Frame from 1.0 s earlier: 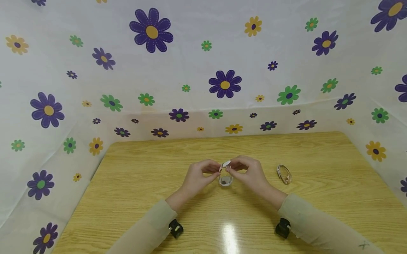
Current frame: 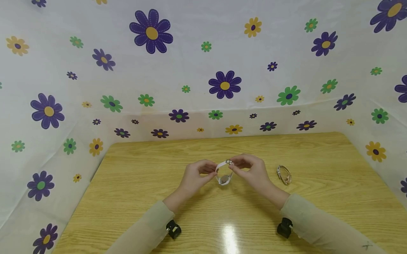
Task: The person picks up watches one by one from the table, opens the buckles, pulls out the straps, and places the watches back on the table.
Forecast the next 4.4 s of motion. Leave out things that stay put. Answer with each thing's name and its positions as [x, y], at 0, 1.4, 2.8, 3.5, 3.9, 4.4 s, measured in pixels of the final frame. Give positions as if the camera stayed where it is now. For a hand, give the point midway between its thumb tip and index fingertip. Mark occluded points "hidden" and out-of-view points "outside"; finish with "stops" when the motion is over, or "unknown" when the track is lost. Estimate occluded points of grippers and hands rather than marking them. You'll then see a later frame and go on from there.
left hand: [211, 167] [200, 165] [193, 166] [191, 170] stops
right hand: [222, 161] [231, 156] [233, 164] stops

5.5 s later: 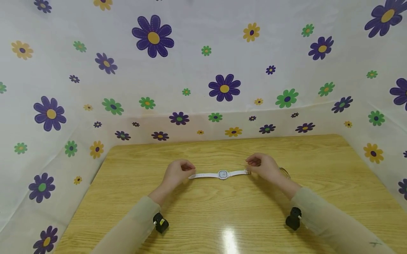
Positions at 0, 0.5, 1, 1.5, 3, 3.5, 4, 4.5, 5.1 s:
left hand: [189, 168] [193, 166] [198, 167] [204, 167] [230, 169] [237, 172] [243, 174] [251, 176] [259, 175]
right hand: [238, 162] [240, 161] [243, 160] [248, 161] [270, 159] [279, 160] [283, 164] [283, 168] [282, 168]

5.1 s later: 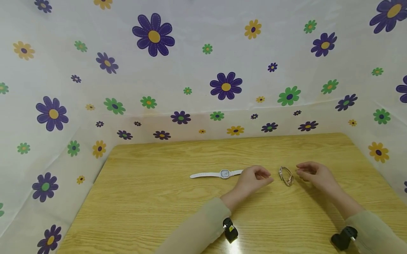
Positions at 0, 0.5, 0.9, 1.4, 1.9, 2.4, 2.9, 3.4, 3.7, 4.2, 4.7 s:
gold and white slim watch: [286, 176] [286, 176] [286, 176] [286, 176] [284, 176] [282, 177] [280, 174] [274, 172] [270, 171] [264, 172] [260, 173]
left hand: [261, 175] [262, 172] [265, 170] [266, 171] [269, 173] [267, 173] [264, 171] [259, 169] [256, 169] [251, 171] [247, 171]
right hand: [285, 167] [281, 167] [280, 167] [278, 168] [276, 168] [273, 168] [271, 168] [267, 165] [263, 166] [257, 168] [254, 169]

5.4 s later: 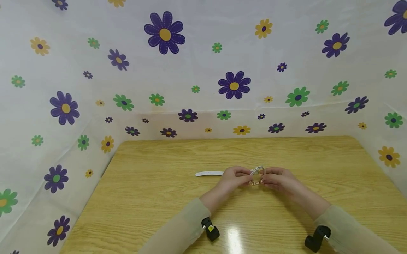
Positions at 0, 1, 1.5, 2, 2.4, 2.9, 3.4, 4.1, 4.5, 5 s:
gold and white slim watch: [257, 176] [247, 180] [242, 182] [238, 183] [236, 184] [235, 186] stops
left hand: [243, 172] [233, 175] [229, 176] [225, 178] stops
right hand: [250, 172] [241, 177] [237, 179] [235, 179] [233, 180] [230, 180] [230, 178] stops

